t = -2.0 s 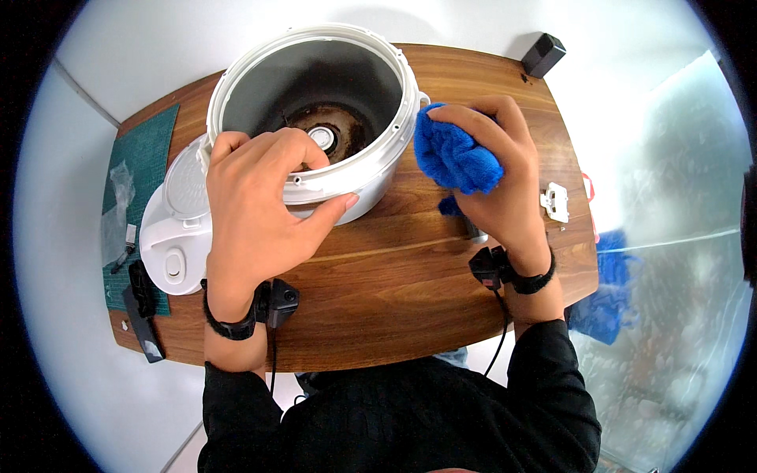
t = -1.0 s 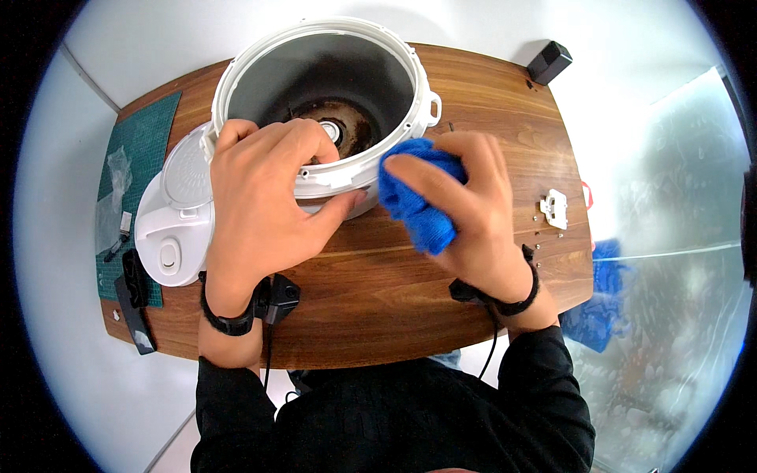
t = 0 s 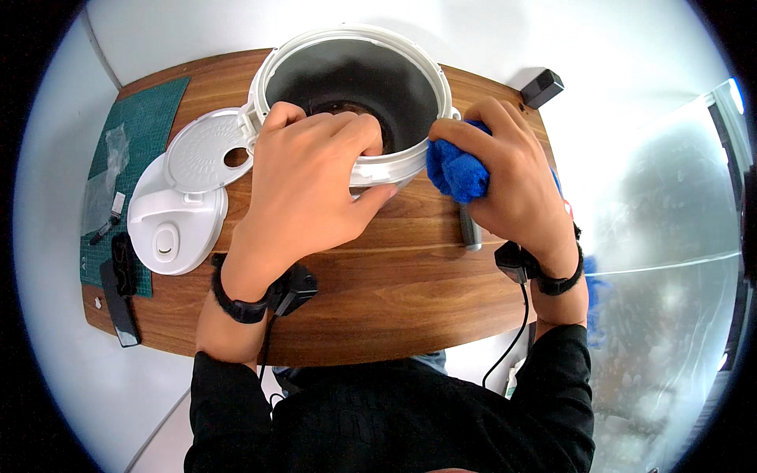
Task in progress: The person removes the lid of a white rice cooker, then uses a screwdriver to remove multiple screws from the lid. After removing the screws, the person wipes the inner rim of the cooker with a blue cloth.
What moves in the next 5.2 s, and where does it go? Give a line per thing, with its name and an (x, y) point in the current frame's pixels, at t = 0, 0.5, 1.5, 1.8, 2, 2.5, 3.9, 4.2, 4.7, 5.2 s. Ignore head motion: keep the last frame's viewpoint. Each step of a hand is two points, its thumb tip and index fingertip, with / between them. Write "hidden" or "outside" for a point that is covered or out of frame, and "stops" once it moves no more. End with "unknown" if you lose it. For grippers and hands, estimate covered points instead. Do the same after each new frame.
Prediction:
blue cloth: (459, 166) (467, 156) (477, 139) (473, 153) (474, 149) (472, 146) (481, 116) (477, 112) (474, 143) (470, 149)
left hand: (380, 184)/(361, 163) (383, 183)/(364, 161) (399, 192)/(404, 151) (402, 188)/(401, 155) (395, 187)/(391, 162) (389, 188)/(383, 165) (383, 189)/(372, 173) (382, 190)/(370, 172) stops
right hand: (457, 175)/(435, 133) (462, 177)/(439, 135) (481, 146)/(453, 112) (476, 165)/(443, 134) (474, 154)/(442, 133) (466, 161)/(439, 134) (484, 119)/(452, 100) (479, 116)/(447, 99) (474, 147)/(442, 126) (465, 162)/(442, 132)

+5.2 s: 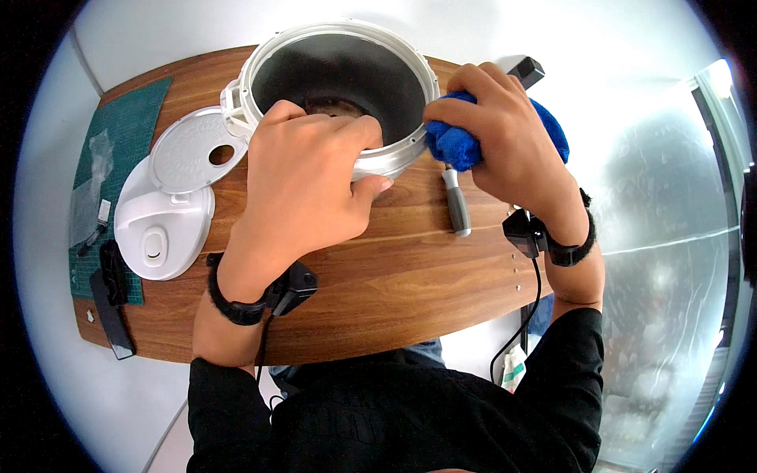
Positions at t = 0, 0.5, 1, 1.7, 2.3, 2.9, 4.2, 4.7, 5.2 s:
blue cloth: (457, 134) (461, 127) (437, 179) (434, 179) (454, 170) (431, 184) (455, 147) (453, 142) (446, 153)
left hand: (371, 180)/(360, 155) (369, 178)/(359, 158) (366, 180)/(355, 163) (367, 175)/(356, 159) (351, 184)/(338, 164) (375, 179)/(389, 145) (371, 183)/(369, 161) (365, 190)/(361, 168) (360, 187)/(360, 165)
right hand: (452, 147)/(428, 118) (460, 138)/(440, 105) (423, 185)/(418, 157) (423, 189)/(420, 153) (443, 183)/(438, 145) (420, 188)/(407, 171) (445, 162)/(439, 125) (440, 154)/(440, 119) (437, 162)/(437, 128)

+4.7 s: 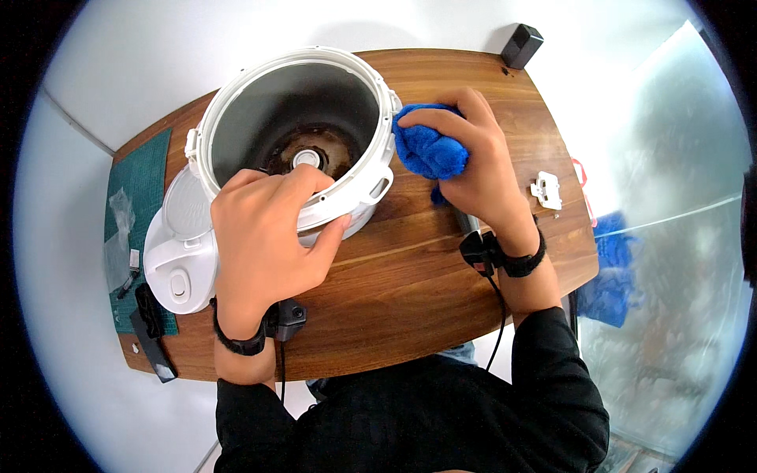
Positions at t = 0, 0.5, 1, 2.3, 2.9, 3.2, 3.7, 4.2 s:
blue cloth: (429, 143) (422, 158) (419, 168) (425, 139) (425, 158) (423, 160) (408, 198) (423, 187)
left hand: (337, 216)/(324, 198) (332, 214)/(322, 195) (333, 214)/(322, 195) (337, 216)/(325, 194) (350, 214)/(336, 180) (319, 224)/(309, 188) (329, 218)/(324, 188) (333, 218)/(324, 189)
right hand: (421, 158)/(405, 123) (417, 168)/(401, 135) (412, 179)/(396, 148) (416, 152)/(402, 116) (417, 174)/(397, 140) (414, 177)/(394, 138) (399, 208)/(379, 185) (418, 198)/(393, 163)

